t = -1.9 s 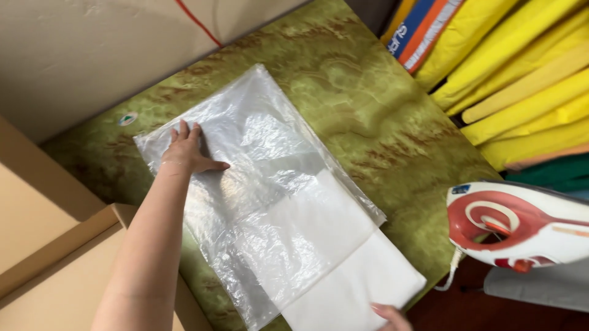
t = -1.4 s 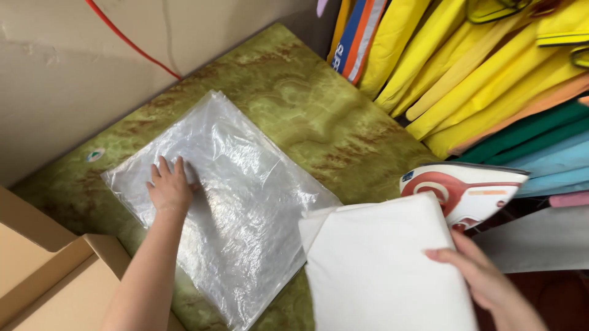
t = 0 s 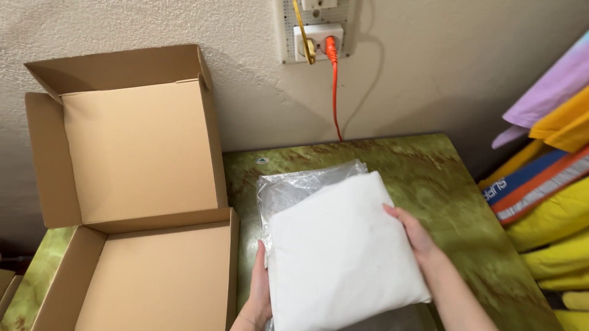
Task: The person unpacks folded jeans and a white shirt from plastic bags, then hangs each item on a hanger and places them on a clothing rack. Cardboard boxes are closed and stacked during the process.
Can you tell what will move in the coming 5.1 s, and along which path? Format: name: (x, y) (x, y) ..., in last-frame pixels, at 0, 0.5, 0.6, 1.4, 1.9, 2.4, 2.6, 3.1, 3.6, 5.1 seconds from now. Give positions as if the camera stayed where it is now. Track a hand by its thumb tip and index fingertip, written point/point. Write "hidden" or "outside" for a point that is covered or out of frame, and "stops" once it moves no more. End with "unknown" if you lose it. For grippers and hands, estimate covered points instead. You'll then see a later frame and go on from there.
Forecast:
white collared shirt: (345, 253) (329, 252) (328, 250) (326, 246) stops
clear plastic bag: (299, 188) (299, 188) (299, 188) (318, 188) (318, 188) (320, 188) (319, 190) (320, 180) (318, 186) (331, 266)
left hand: (265, 241)/(303, 247) (282, 231)/(271, 232) (281, 218)/(270, 218) (264, 196)/(260, 198) (264, 188)/(257, 184) (270, 187)/(265, 192) (269, 189)/(265, 194) (303, 183)/(296, 169) (278, 182)/(269, 171) outside
right hand: (384, 209)/(366, 216) (368, 220)/(372, 220) (366, 217)/(370, 217) (367, 191)/(373, 194) (368, 193)/(375, 194) (371, 188)/(374, 192) (371, 190)/(374, 193) (342, 181)/(340, 166) (359, 180)/(357, 165) outside

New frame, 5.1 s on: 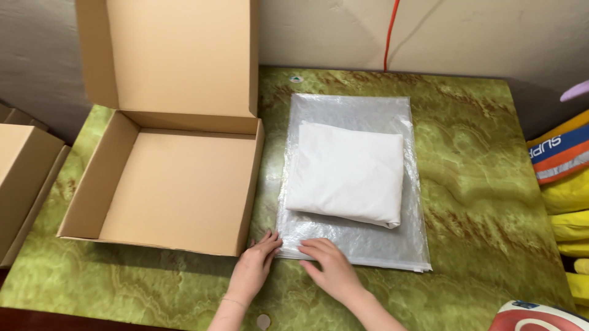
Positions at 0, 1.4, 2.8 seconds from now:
left hand: (277, 252)/(283, 242) (275, 243)/(278, 242) (266, 245)/(264, 233)
right hand: (302, 262)/(298, 247) (328, 258)/(329, 251) (384, 199)/(396, 202)

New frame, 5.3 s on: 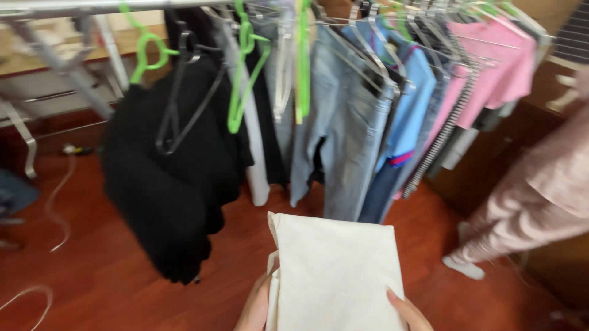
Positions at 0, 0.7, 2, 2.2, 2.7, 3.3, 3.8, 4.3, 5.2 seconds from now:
white collared shirt: (335, 276) (271, 222) (319, 219) (327, 231) (257, 225) (256, 214) (296, 216) (308, 196) (280, 204)
green plastic hanger: (304, 64) (304, 64) (304, 64) (304, 64) (304, 64) (304, 64) (304, 64) (304, 64) (357, 136)
left hand: (272, 257)/(298, 268) (243, 203)/(249, 219) (267, 243)/(263, 222) (279, 229)/(267, 233) (277, 190)/(283, 207) (258, 167)/(282, 179) (299, 199)/(294, 168) (284, 172)/(273, 185) (273, 170)/(266, 179)
right hand: (390, 302)/(382, 291) (308, 230)/(318, 218) (336, 194)/(331, 212) (350, 194)/(341, 208) (319, 209)/(311, 210) (290, 233)/(296, 224) (317, 181)/(317, 202) (316, 94)/(314, 100) (361, 161)/(367, 139)

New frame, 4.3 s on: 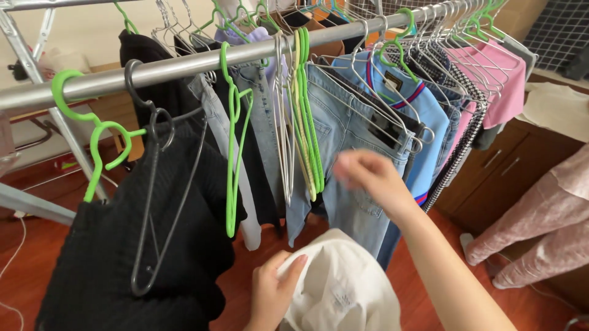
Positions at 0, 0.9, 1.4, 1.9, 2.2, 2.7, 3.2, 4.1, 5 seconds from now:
white collared shirt: (341, 287) (304, 298) (326, 300) (309, 304) outside (325, 328) (341, 330) outside outside
green plastic hanger: (311, 118) (392, 207) (393, 274) outside outside (412, 302) (357, 294) (389, 330) (466, 329)
left hand: (305, 259)/(293, 277) (288, 252)/(281, 264) (320, 254)/(316, 255) outside (323, 279)/(311, 281) (318, 277)/(298, 285) (275, 275)/(269, 280) (299, 280)/(313, 277) (305, 271)/(305, 234)
right hand: (340, 166)/(333, 168) (405, 240)/(399, 203) unknown

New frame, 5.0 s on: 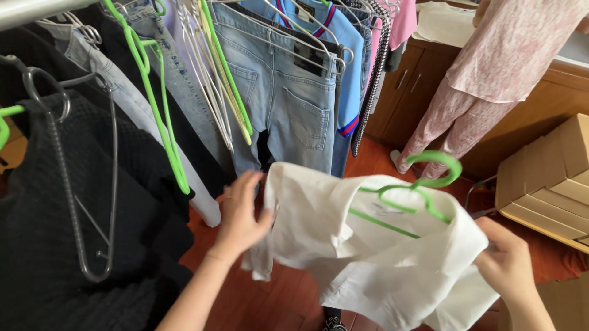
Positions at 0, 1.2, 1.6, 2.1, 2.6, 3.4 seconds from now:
white collared shirt: (377, 253) (304, 100) (282, 102) (267, 121) (286, 152) (281, 133)
green plastic hanger: (405, 200) outside (232, 14) stops
left hand: (269, 208)/(260, 175) (269, 157)/(259, 140) (261, 160)/(252, 148) (271, 173)/(269, 158) (280, 208)/(280, 190) (305, 144)/(303, 139)
right hand: (471, 251)/(465, 246) (336, 38)/(336, 42) (283, 54)/(277, 49) (310, 126)/(329, 127) (322, 136)/(337, 151) (319, 136)/(330, 138)

